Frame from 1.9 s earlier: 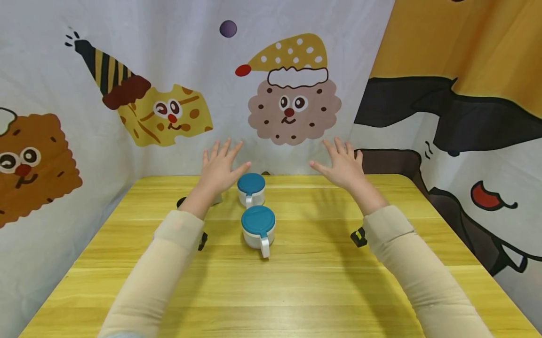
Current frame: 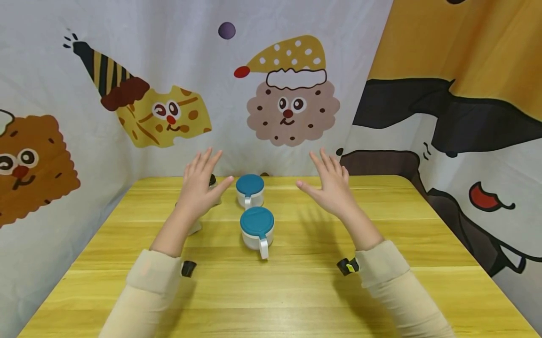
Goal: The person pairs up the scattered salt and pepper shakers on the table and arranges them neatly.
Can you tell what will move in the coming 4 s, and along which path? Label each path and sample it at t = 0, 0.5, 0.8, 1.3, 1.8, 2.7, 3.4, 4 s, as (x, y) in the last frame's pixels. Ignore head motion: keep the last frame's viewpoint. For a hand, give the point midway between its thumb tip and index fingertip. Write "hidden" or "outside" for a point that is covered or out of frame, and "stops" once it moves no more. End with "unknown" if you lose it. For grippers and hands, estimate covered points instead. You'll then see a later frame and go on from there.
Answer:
left hand: (228, 164) (217, 168) (210, 171) (200, 174) unknown

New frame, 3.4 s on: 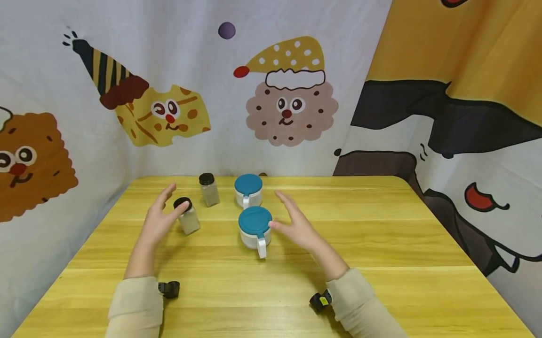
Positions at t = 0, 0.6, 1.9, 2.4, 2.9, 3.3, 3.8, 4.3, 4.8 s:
left hand: (180, 192) (180, 195) (188, 201) stops
right hand: (273, 206) (269, 212) (263, 219) stops

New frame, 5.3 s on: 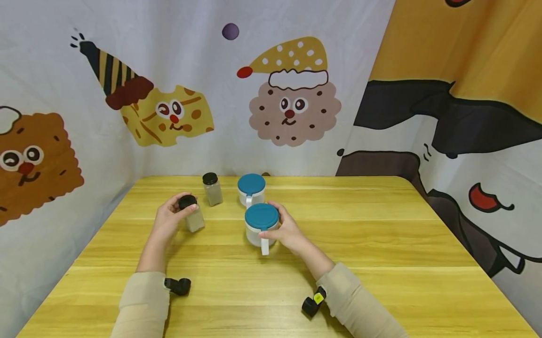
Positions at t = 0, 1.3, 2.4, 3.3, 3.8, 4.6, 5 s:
glass shaker with black cap: (192, 214) (199, 211) (210, 211) (222, 213) (228, 215) (240, 219) (246, 221)
white handled jar with blue lid: (262, 224) (267, 217) (274, 214) (282, 215) (288, 216) (296, 220) (299, 220)
left hand: (193, 198) (202, 196) (215, 196) (227, 199) (234, 202) (247, 208) (254, 210)
right hand: (265, 217) (271, 211) (279, 207) (287, 208) (292, 210) (301, 213) (304, 215)

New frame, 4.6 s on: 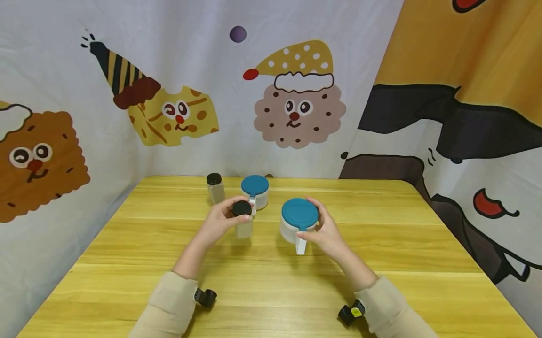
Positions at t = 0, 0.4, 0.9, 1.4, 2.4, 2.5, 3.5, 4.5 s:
glass shaker with black cap: (243, 220) (250, 222) (256, 222) (266, 222) (283, 223) (284, 223) (298, 226) (314, 230)
white handled jar with blue lid: (299, 222) (302, 222) (310, 224) (319, 225) (339, 227) (340, 227) (353, 229) (364, 233)
left hand: (251, 209) (258, 211) (265, 213) (275, 212) (293, 213) (295, 214) (308, 218) (325, 220)
right hand: (304, 215) (307, 217) (315, 218) (325, 219) (346, 221) (347, 222) (361, 224) (372, 227)

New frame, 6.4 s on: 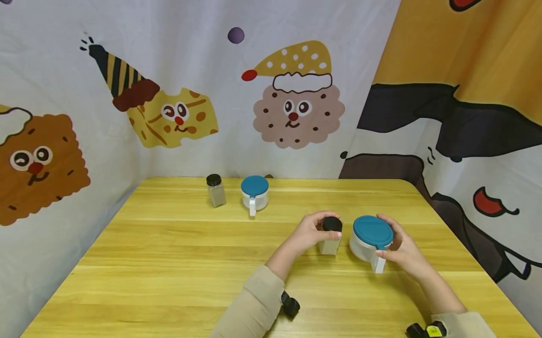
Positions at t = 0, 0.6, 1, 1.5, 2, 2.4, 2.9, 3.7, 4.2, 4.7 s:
left hand: (343, 227) (343, 228) (344, 229) (344, 229) (344, 229) (346, 229) (345, 229) (340, 224) (336, 221) (329, 218)
right hand: (379, 233) (378, 234) (378, 235) (378, 236) (379, 236) (379, 237) (379, 237) (383, 229) (385, 226) (384, 222)

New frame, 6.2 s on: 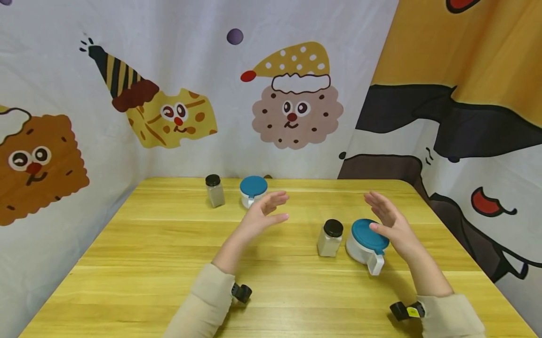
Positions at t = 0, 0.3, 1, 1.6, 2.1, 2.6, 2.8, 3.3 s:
left hand: (289, 204) (279, 198) (268, 192) (257, 187) (247, 185) (237, 185) (232, 183) (225, 179)
right hand: (372, 208) (368, 205) (358, 199) (343, 195) (334, 195) (323, 192) (319, 189) (306, 183)

